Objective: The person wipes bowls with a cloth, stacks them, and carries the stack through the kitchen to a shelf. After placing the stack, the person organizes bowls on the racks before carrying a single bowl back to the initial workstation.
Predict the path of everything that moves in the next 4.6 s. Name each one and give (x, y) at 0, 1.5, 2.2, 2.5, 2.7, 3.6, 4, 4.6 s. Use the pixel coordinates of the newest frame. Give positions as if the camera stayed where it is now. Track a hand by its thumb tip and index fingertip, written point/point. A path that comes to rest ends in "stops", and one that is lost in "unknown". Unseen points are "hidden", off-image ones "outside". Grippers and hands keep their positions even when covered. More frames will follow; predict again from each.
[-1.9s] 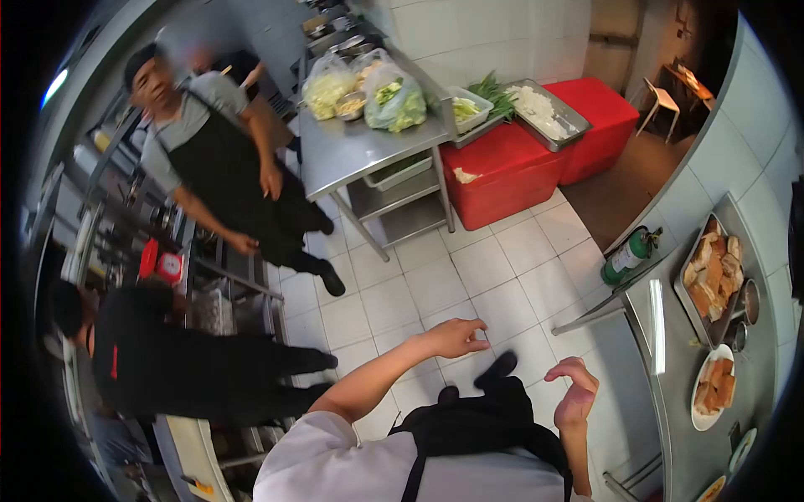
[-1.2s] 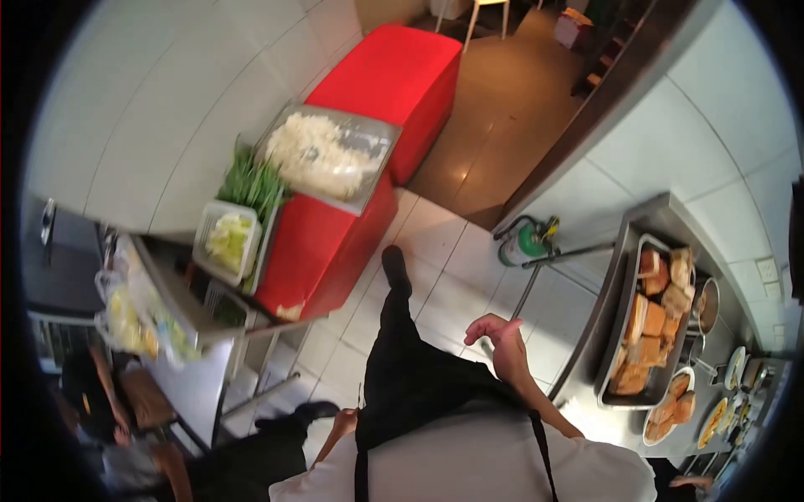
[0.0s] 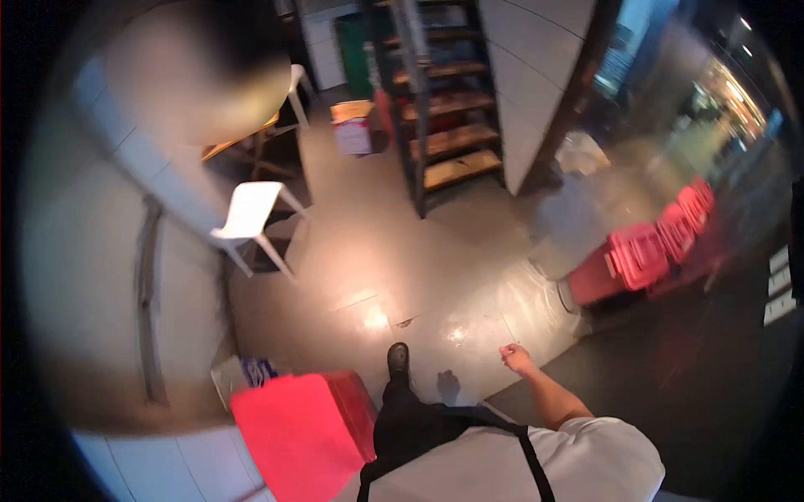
clear plastic strip curtain: (628, 188) (651, 96) (654, 54) hidden hidden hidden hidden hidden
left hand: (360, 437)/(360, 444) (638, 73)/(640, 74) (634, 61)/(620, 49) (628, 54)/(618, 55) (618, 52)/(612, 57) (585, 36)/(578, 35) (576, 32)/(570, 32) (586, 26)/(585, 28)
right hand: (498, 351)/(501, 355) (659, 117)/(663, 111) (698, 139)/(696, 139) (648, 87)/(647, 88) (632, 87)/(631, 87) (595, 80)/(596, 84) (587, 48)/(587, 50) (596, 46)/(596, 48)

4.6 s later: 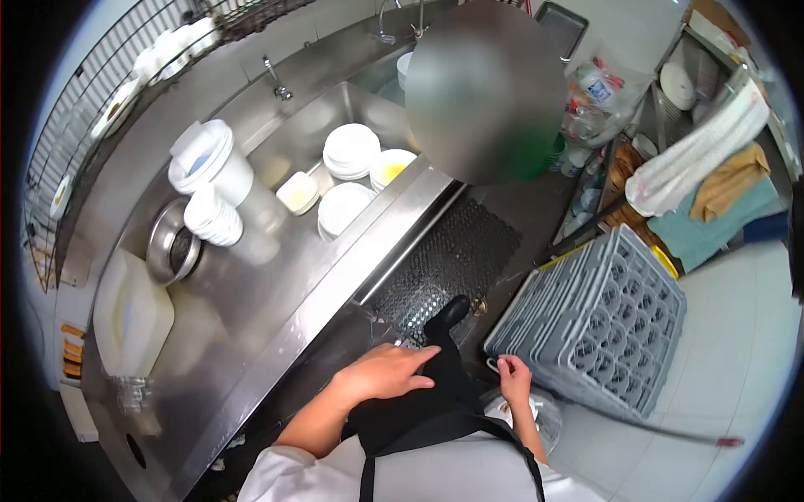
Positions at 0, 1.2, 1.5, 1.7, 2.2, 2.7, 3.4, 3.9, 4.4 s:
white ceramic bowl: hidden (710, 127) (710, 127) (711, 125) (716, 133) (694, 133) (692, 138) stops
left hand: (430, 384)/(433, 349) (684, 99)/(685, 104) (703, 122)/(695, 123) (708, 130)/(698, 127) (708, 135)/(708, 133) (680, 125)/(684, 125) (707, 125)/(707, 124) (693, 113)/(698, 112) (709, 108)/(706, 109)
right hand: (502, 362)/(502, 360) (657, 113)/(655, 115) (674, 107)/(668, 112) (675, 100)/(673, 110) (679, 87)/(683, 93) (679, 122)/(685, 123) (675, 121)/(677, 121) (686, 104)/(697, 106) (681, 121)/(686, 118)

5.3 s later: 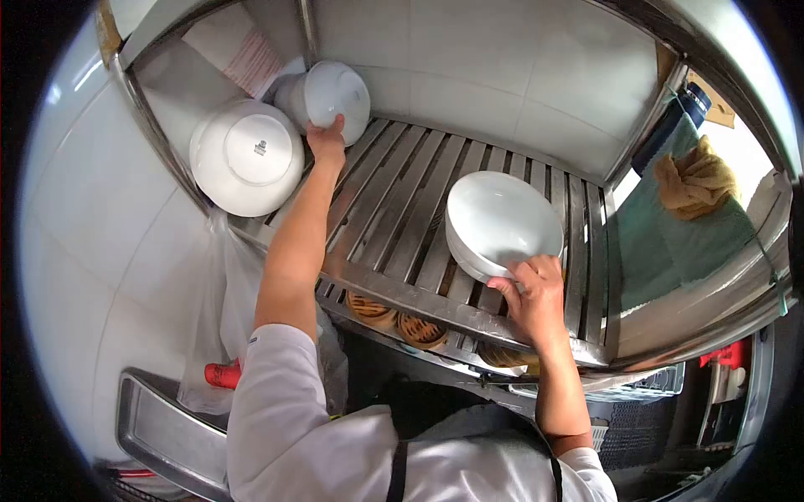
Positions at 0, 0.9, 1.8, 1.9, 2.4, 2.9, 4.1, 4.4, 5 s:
white ceramic bowl: (498, 245) (498, 245) (487, 198) (465, 193) (452, 191) (452, 195) (498, 248) stops
white ceramic bowl: (504, 223) (555, 246) (492, 166) (469, 166) (454, 166) (459, 173) (504, 235) stops
shallow white dish: (337, 103) (451, 184) (440, 222) (440, 222) (440, 222) (438, 203) (490, 263) stops
white ceramic bowl: (299, 102) (299, 102) (299, 102) (299, 102) (299, 102) (299, 102) (424, 95) (509, 172) (508, 196)
left hand: (342, 114)/(326, 109) (420, 225)/(431, 218) (457, 162)/(441, 128) (434, 159)/(422, 132) (418, 159)/(402, 136) (395, 132)/(406, 142) (401, 132)/(395, 121) (459, 222)/(458, 209) (337, 98)/(329, 116)
right hand: (490, 287)/(509, 271) (544, 311)/(568, 285) (543, 197)/(553, 167) (521, 187)/(530, 162) (498, 181)/(507, 166) (450, 218)/(471, 207) (502, 277)/(538, 233) (504, 258)/(531, 222) (500, 273)/(525, 266)

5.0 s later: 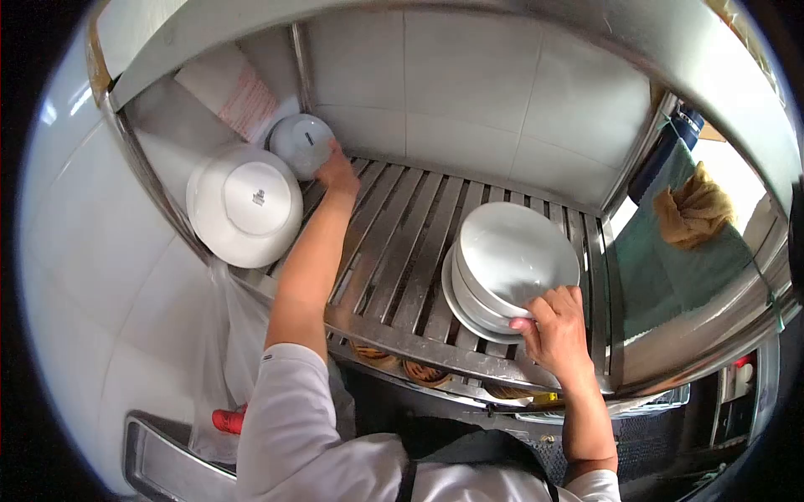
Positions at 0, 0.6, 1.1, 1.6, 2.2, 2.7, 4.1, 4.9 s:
white ceramic bowl: (516, 257) (517, 256) (522, 261) (538, 284) (538, 284) (511, 268) hidden hidden
white ceramic bowl: (303, 147) (303, 143) (363, 122) (545, 237) (553, 259) (527, 249) outside hidden
left hand: (333, 143)/(326, 160) (320, 140)/(305, 162) (379, 131)/(359, 122) (490, 285)/(492, 253) (494, 308)/(518, 262) (440, 222)/(471, 223) (688, 499)/(704, 479) unknown
right hand: (509, 326)/(532, 316) (501, 324)/(531, 314) (505, 323)/(530, 315) (604, 295)/(602, 278) (617, 291)/(590, 279) (593, 281)/(566, 257) unknown

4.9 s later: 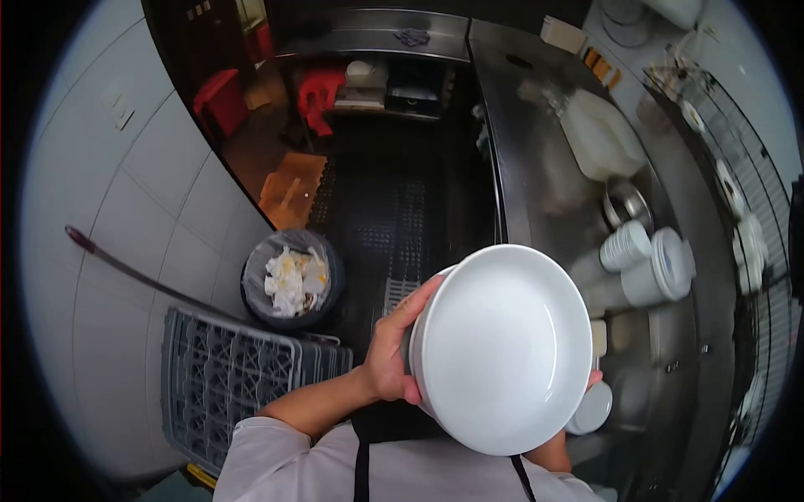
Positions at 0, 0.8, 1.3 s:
white ceramic bowl: (505, 349) (399, 43) (377, 29)
left hand: (413, 404)/(437, 281) (370, 38)/(373, 49) (353, 24)/(362, 33)
right hand: (595, 372)/(551, 330) (441, 33)/(427, 44) (404, 23)/(399, 33)

